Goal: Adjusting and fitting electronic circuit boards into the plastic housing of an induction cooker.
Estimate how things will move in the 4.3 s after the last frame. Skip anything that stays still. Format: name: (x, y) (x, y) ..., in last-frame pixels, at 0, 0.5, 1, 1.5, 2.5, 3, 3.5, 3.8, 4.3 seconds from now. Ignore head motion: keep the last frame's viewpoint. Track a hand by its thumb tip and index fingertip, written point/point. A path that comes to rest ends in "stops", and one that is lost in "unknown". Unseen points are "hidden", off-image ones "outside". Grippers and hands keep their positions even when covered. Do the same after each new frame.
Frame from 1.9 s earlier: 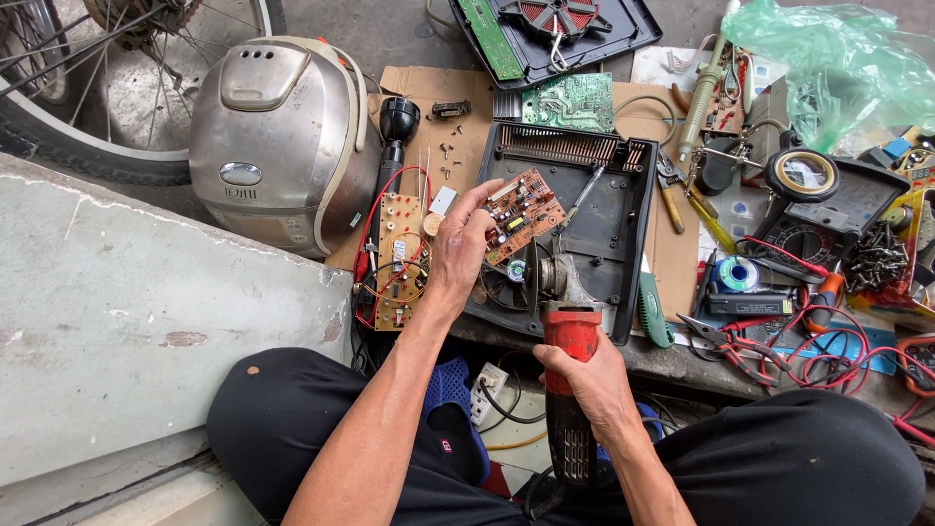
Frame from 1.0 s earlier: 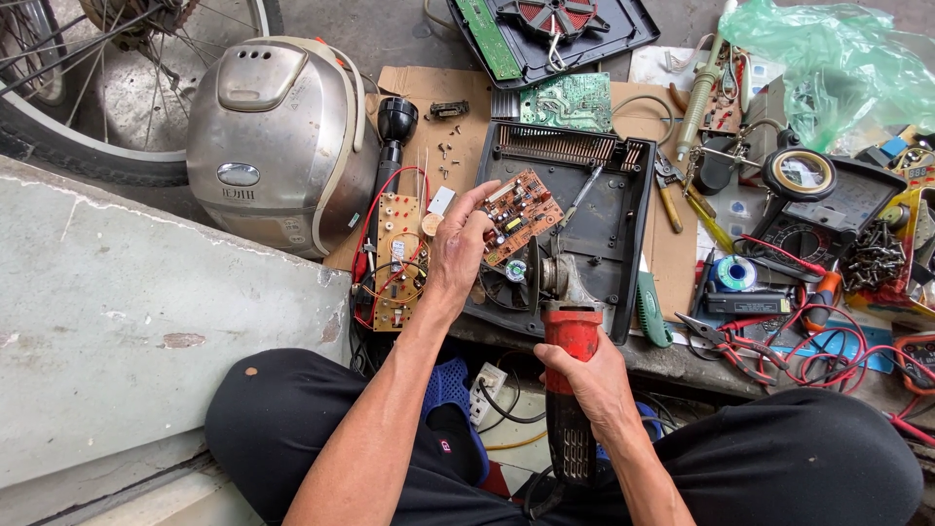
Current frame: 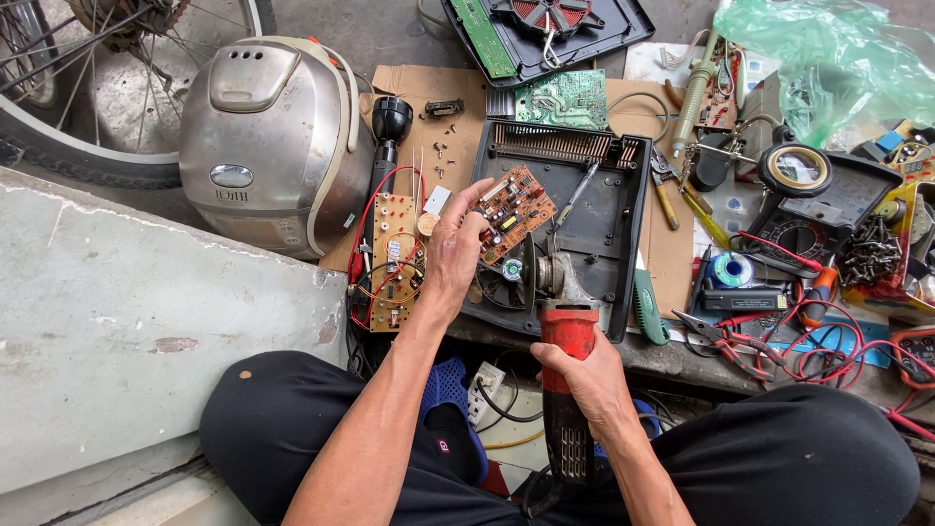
red and black angle grinder: (567, 355) (567, 355) (567, 354) (567, 355) (596, 360) (613, 359) (613, 349) stops
small brown circuit board with green underside: (510, 213) (510, 213) (510, 213) (510, 213) (507, 242) (516, 257) (529, 283) (535, 287) (537, 288)
left hand: (479, 220)/(492, 184) (479, 222)/(489, 184) (481, 221)/(490, 185) (480, 223)/(489, 185) (492, 268)/(502, 236) (507, 252)/(504, 234) (526, 276)/(521, 270) (523, 280)/(519, 277) (537, 290)/(525, 275)
right hand: (539, 351)/(552, 339) (540, 350)/(552, 338) (539, 350)/(551, 338) (539, 350)/(552, 337) (577, 349)/(585, 336) (598, 344)/(599, 335) (596, 330)/(604, 327) stops

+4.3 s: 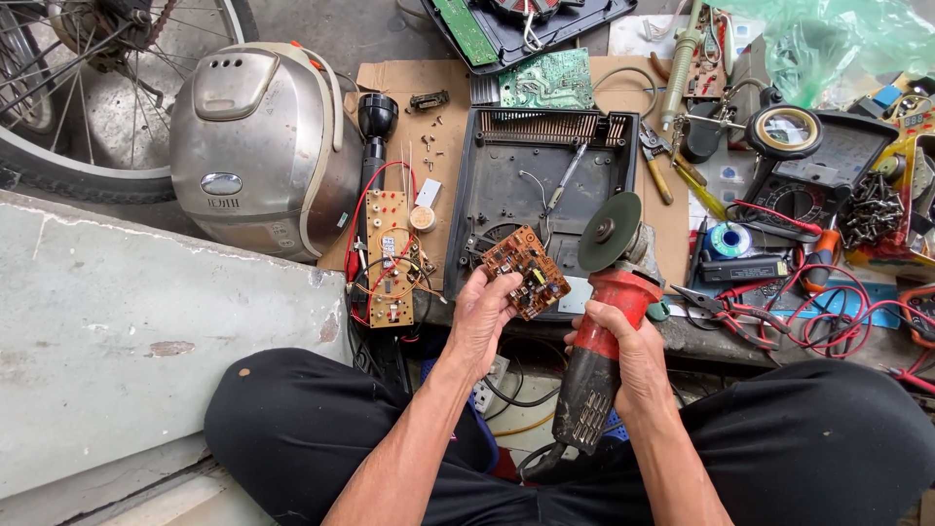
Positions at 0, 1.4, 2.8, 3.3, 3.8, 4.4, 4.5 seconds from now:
red and black angle grinder: (606, 324) (584, 321) (584, 321) (589, 319) (591, 318) (639, 317) (677, 303)
left hand: (525, 275)/(514, 262) (535, 287)/(523, 268) (537, 287)/(525, 268) (531, 285)/(524, 271) (523, 278)/(521, 269) (510, 252)/(502, 245) (521, 248)/(510, 244)
right hand: (591, 305)/(598, 304) (566, 299)/(576, 302) (567, 299)/(577, 301) (575, 297)/(584, 300) (574, 294)/(584, 300) (624, 299)/(622, 292) (667, 286)/(663, 281)

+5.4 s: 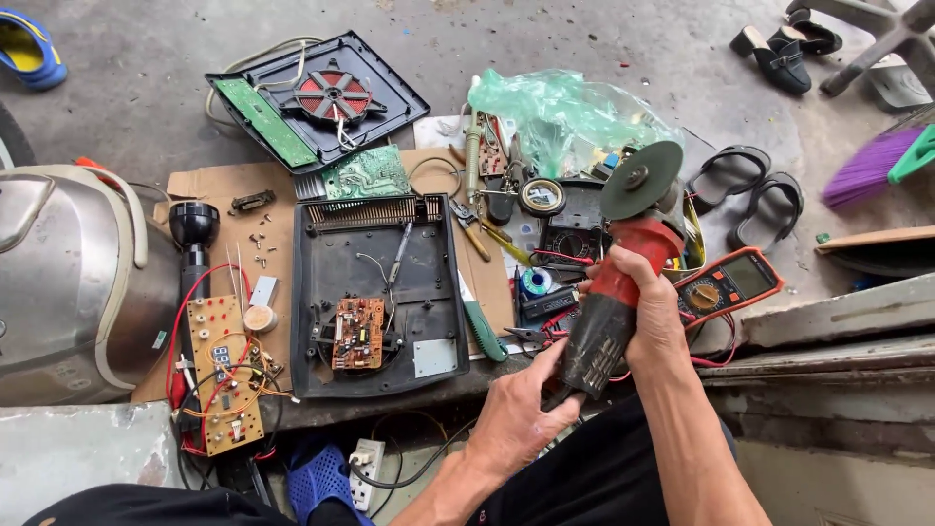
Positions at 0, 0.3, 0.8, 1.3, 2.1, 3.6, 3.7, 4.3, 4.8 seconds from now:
red and black angle grinder: (622, 275) (641, 272) (683, 200) (695, 212) (640, 216) stops
small brown circuit board with green underside: (358, 333) (358, 333) (358, 333) (369, 336) (377, 313) (420, 392) (417, 386) (422, 375) (420, 371)
left hand: (572, 406)/(565, 339) (634, 385)/(629, 377) (662, 333)/(636, 273) (368, 335)/(344, 318) (384, 318)/(345, 300) (402, 393)/(401, 391) (401, 394)/(397, 393) (391, 382)/(399, 370) (405, 384)/(392, 354)
right hand: (623, 255)/(609, 256) (642, 257)/(621, 249) (646, 219)/(668, 219) (671, 233)/(695, 243) (709, 241)/(707, 237) (424, 376)/(435, 381) (425, 368)/(438, 373) (438, 370)/(436, 351) (434, 369)/(435, 349)

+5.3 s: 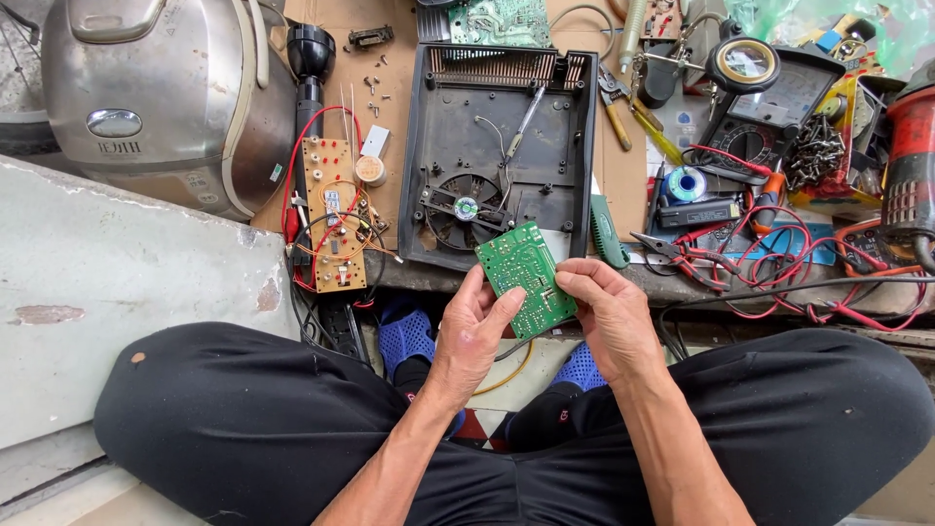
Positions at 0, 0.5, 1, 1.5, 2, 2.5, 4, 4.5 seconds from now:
small brown circuit board with green underside: (526, 281) (527, 283) (522, 278) (519, 278) (520, 277) (557, 229) (543, 255) (547, 231)
left hand: (523, 291)/(509, 252) (522, 294)/(510, 257) (513, 287)/(502, 255) (513, 285)/(496, 256) (510, 281)/(497, 249) (523, 240)/(509, 211) (535, 255)/(535, 261) (531, 226)/(529, 220)
right hand: (557, 280)/(560, 265) (560, 267)/(562, 262) (567, 266)/(562, 255) (566, 266)/(557, 257) (557, 268)/(551, 262) (579, 262)/(581, 261) (586, 264)/(585, 265) (565, 251)/(573, 254)

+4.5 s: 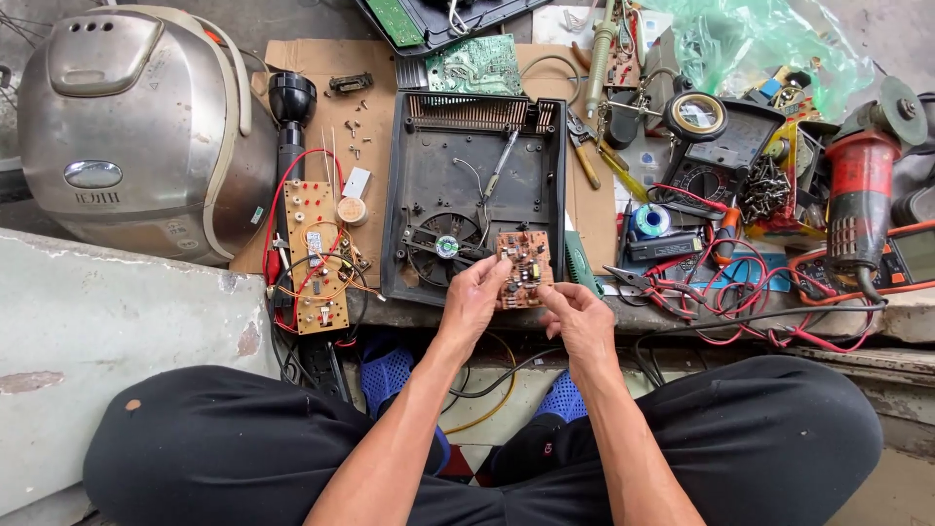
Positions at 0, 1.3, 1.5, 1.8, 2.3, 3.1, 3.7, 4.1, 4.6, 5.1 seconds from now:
left hand: (508, 265)/(506, 258) (496, 298)/(499, 284) (498, 298)/(498, 283) (500, 297)/(499, 281) (500, 298)/(499, 284) (492, 294)/(498, 281) (480, 288)/(487, 275) (480, 286)/(487, 271) (476, 285)/(484, 269) (489, 287)/(497, 266)
right hand: (541, 287)/(549, 290) (526, 282)/(541, 273) (529, 279)/(545, 271) (528, 281)/(537, 271) (526, 282)/(531, 275) (559, 284)/(551, 279) (561, 306)/(543, 292) (558, 306)/(542, 289) (528, 271)/(526, 246) (511, 275)/(517, 244)

